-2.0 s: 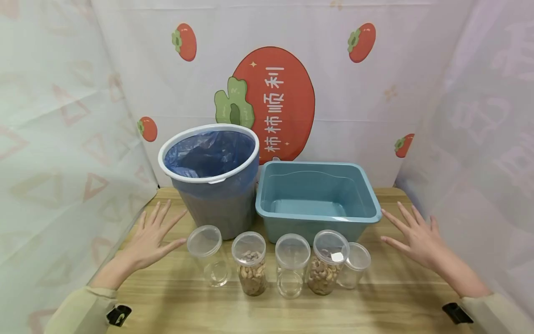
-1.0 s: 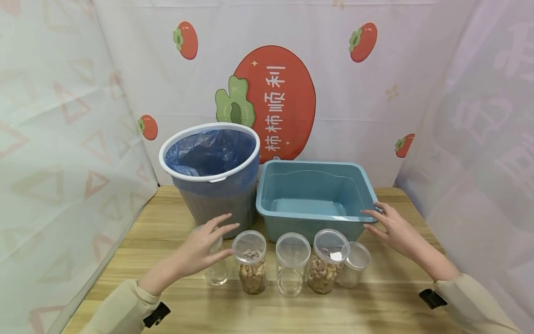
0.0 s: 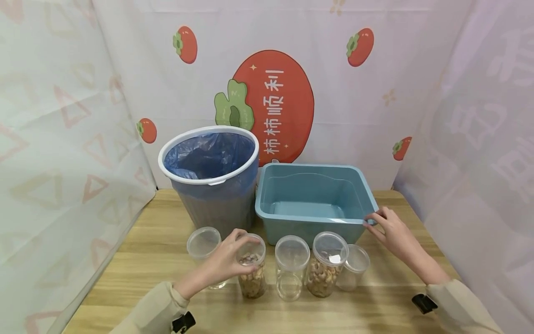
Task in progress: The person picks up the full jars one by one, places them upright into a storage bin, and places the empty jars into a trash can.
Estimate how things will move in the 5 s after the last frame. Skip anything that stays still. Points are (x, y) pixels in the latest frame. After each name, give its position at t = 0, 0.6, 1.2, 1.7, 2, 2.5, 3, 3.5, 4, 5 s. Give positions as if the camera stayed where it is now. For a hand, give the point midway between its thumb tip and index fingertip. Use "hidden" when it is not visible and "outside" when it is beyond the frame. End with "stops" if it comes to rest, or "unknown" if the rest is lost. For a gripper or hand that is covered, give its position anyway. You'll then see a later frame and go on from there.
clear lidded jar of nuts: (251, 266) (250, 248) (252, 222) (265, 199) (278, 183) (288, 181) (288, 193) (286, 201) (283, 205) (283, 206)
left hand: (260, 258) (258, 231) (261, 199) (276, 169) (289, 150) (299, 154) (299, 174) (296, 187) (293, 195) (311, 202)

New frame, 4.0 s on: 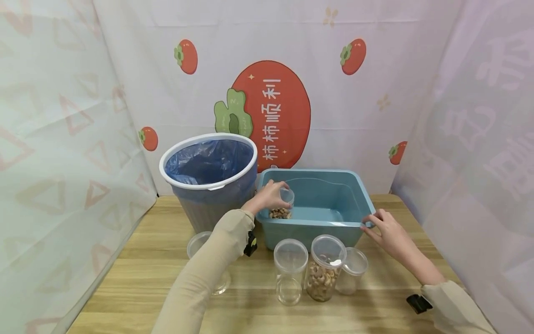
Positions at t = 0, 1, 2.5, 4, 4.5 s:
clear lidded jar of nuts: (324, 269) (324, 269) (324, 271) (324, 219) (316, 192)
left hand: (291, 199) (308, 205) (332, 253) (320, 191) (310, 167)

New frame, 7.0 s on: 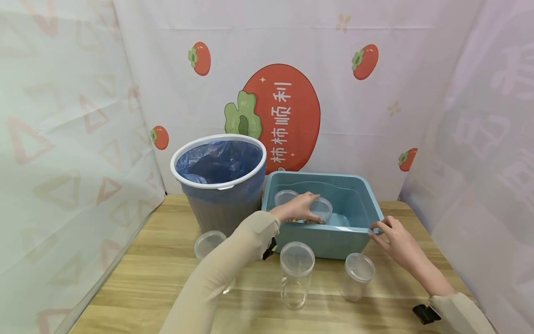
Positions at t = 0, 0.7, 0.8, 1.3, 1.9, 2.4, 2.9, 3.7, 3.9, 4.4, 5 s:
short empty clear jar: (357, 276) (357, 276) (357, 276) (357, 276) (357, 276) (356, 275) (353, 270) (355, 250) (356, 243) (345, 218) (309, 175)
left hand: (323, 208) (319, 204) (316, 202) (276, 190) (219, 185) (205, 187) stops
right hand: (372, 236) (370, 237) (368, 238) (361, 252) (353, 262) (353, 268) (352, 261) (359, 243) (362, 236) (359, 210) (325, 164)

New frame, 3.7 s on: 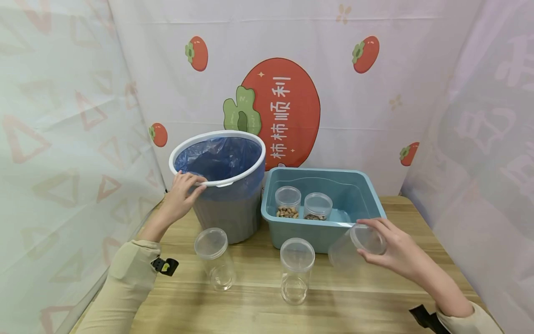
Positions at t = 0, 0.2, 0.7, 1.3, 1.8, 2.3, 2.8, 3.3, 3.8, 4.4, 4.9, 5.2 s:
short empty clear jar: (355, 247) (357, 240) (345, 215) (309, 172) (272, 149) (250, 147) (237, 170) hidden hidden hidden hidden hidden
right hand: (360, 239) (363, 232) (360, 206) (325, 160) (288, 134) (258, 131) (239, 149) (252, 175) (266, 214) (279, 238) (288, 253) (291, 259)

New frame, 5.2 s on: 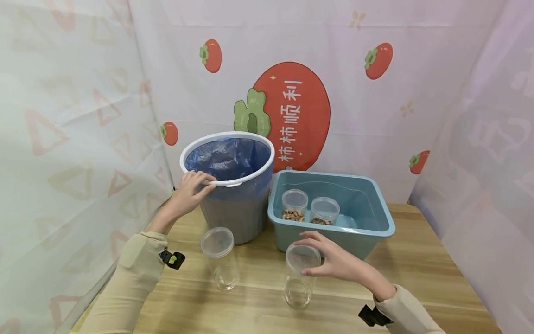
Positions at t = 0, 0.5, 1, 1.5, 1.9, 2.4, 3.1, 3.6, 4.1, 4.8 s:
tall empty clear jar: (301, 275) (301, 275) (302, 274) (303, 257) (303, 234) (299, 208) (290, 167) (275, 141) (263, 141) (248, 163)
right hand: (298, 261) (298, 266) (298, 262) (307, 243) (316, 221) (321, 191) (320, 147) (300, 124) (279, 126) (259, 143)

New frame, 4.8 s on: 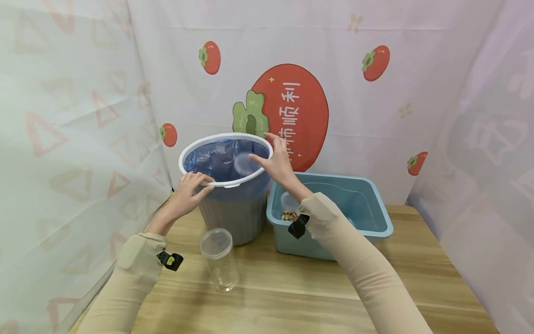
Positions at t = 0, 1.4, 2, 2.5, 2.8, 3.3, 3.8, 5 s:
tall empty clear jar: (220, 260) (220, 260) (220, 260) (220, 260) (220, 259) (220, 259) (225, 256) (251, 222)
right hand: (257, 144) (237, 214) (225, 236) (221, 244) (216, 248) (214, 251) (221, 245) (255, 202)

